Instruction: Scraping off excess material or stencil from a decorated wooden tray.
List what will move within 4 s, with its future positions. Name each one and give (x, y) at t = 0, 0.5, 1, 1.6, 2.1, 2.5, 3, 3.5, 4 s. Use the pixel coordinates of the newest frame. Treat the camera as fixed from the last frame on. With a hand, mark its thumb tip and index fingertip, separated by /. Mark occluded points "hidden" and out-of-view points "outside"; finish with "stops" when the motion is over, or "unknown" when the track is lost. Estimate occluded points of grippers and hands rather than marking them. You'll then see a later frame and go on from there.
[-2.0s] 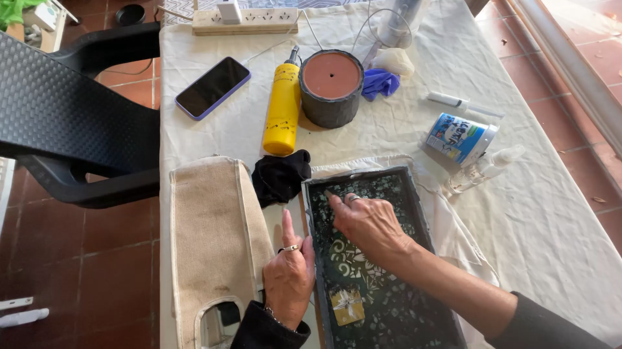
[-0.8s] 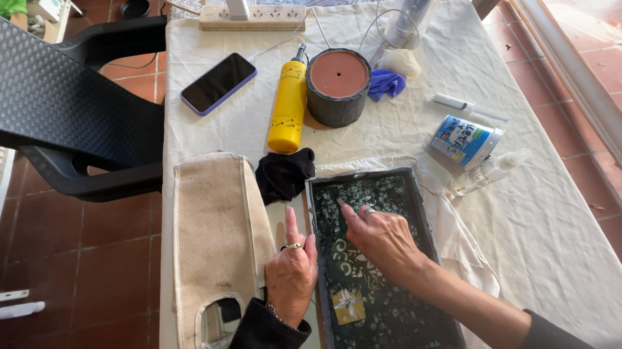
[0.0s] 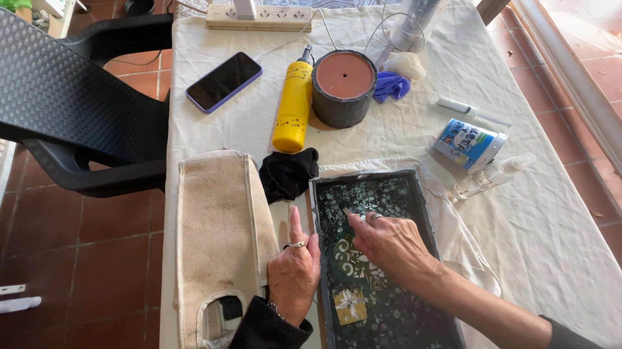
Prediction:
small metal scraper: (346, 211) (344, 207) (343, 206) (360, 237) (382, 275) (367, 262) (372, 305) (375, 285) (365, 294)
right hand: (359, 237)/(352, 213) (352, 233)/(350, 210) (353, 228)/(347, 210) (374, 257)/(365, 237) (403, 310)/(394, 279) (395, 287)/(381, 268) (398, 321)/(386, 306) (405, 309)/(386, 287) (386, 305)/(369, 293)

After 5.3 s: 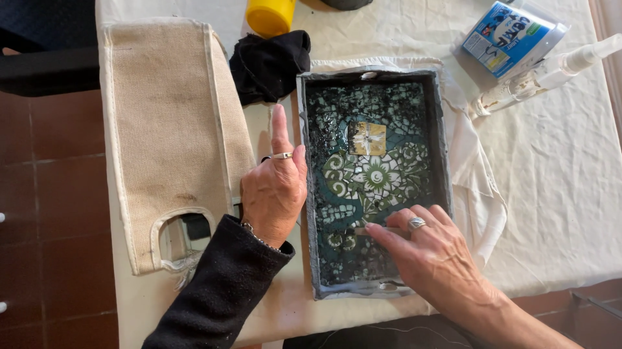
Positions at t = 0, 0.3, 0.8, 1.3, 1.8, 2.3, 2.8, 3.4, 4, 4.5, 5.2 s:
small metal scraper: (362, 231) (359, 232) (356, 235) (356, 237) (352, 248) (334, 236) (333, 253) (329, 241) (329, 226) (330, 239) (334, 244)
right hand: (392, 239)/(368, 224) (394, 246)/(368, 226) (385, 246)/(362, 229) (386, 248)/(363, 231) (382, 254)/(359, 241) (360, 244)/(342, 235) (366, 264)/(339, 248) (355, 246)/(336, 236) (353, 230)/(337, 223) (356, 245)/(338, 234) (360, 250)/(343, 242)

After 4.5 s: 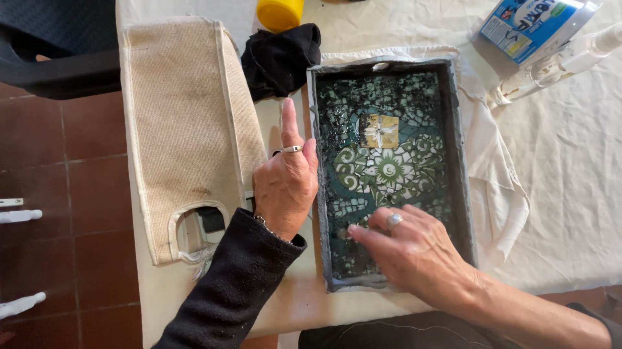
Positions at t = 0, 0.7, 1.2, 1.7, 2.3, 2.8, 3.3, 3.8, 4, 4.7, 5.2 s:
small metal scraper: (344, 233) (348, 237) (349, 222) (341, 233) (348, 235) (346, 237) (343, 243) (349, 255) (348, 240) (365, 251) (368, 249)
right hand: (371, 239)/(352, 227) (375, 244)/(358, 236) (374, 227)/(358, 219) (367, 240)/(352, 230) (375, 241)/(358, 232) (375, 242)/(356, 232) (370, 254)/(352, 240) (375, 259)/(357, 251) (375, 241)/(356, 237) (389, 254)/(374, 247) (389, 255)/(375, 244)

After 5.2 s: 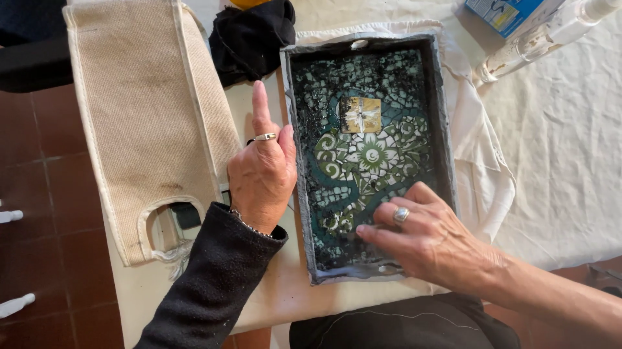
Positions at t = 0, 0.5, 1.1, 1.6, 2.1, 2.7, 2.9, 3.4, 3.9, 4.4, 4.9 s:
small metal scraper: (353, 236) (357, 245) (342, 244) (344, 242) (355, 239) (328, 228) (329, 223) (341, 253) (350, 260) (343, 259) (331, 263)
left hand: (281, 125)/(253, 89) (281, 124)/(254, 89) (283, 128)/(253, 91) (285, 128)/(256, 89) (284, 128)/(254, 89) (285, 128)/(254, 89) (285, 129)/(254, 91) (284, 128)/(253, 90) (302, 127)/(257, 92) stops
right hand: (375, 241)/(360, 230) (381, 247)/(365, 239) (378, 259)/(350, 240) (369, 257)/(352, 240) (381, 255)/(362, 237) (351, 243)/(334, 227) (352, 234)/(336, 219) (363, 260)/(348, 249) (375, 262)/(358, 254) (368, 265)/(351, 255) (356, 273)/(337, 260)

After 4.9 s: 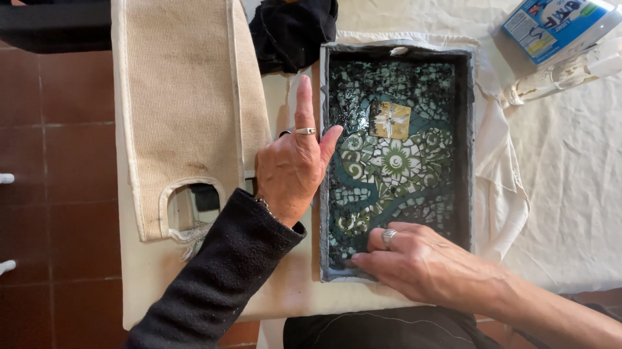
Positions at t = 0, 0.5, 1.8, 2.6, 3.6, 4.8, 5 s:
small metal scraper: (349, 262) (344, 263) (357, 257) (355, 255) (341, 248) (348, 252) (353, 252)
right hand: (373, 274)/(356, 260) (365, 270)/(352, 263) (379, 267)/(366, 260) (377, 265)/(364, 260) (361, 259)/(351, 253) (367, 262)/(359, 255) (375, 262)/(363, 254)

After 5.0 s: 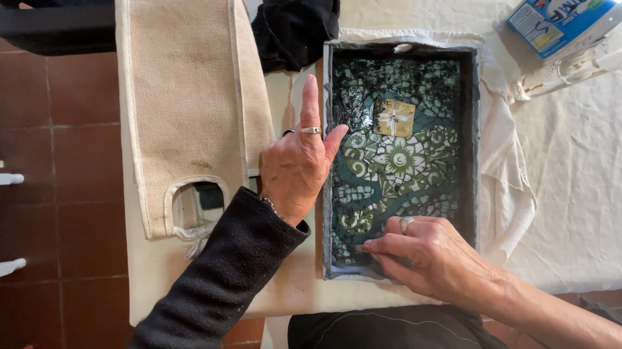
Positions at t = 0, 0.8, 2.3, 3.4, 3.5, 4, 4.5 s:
small metal scraper: (360, 248) (354, 246) (380, 253) (365, 259) (373, 260) (381, 258) (395, 258)
right hand: (382, 258)/(370, 250) (371, 255)/(361, 248) (400, 260)/(391, 257) (383, 267)/(378, 263) (389, 267)/(386, 264) (401, 265)/(393, 261) (411, 264)/(406, 263)

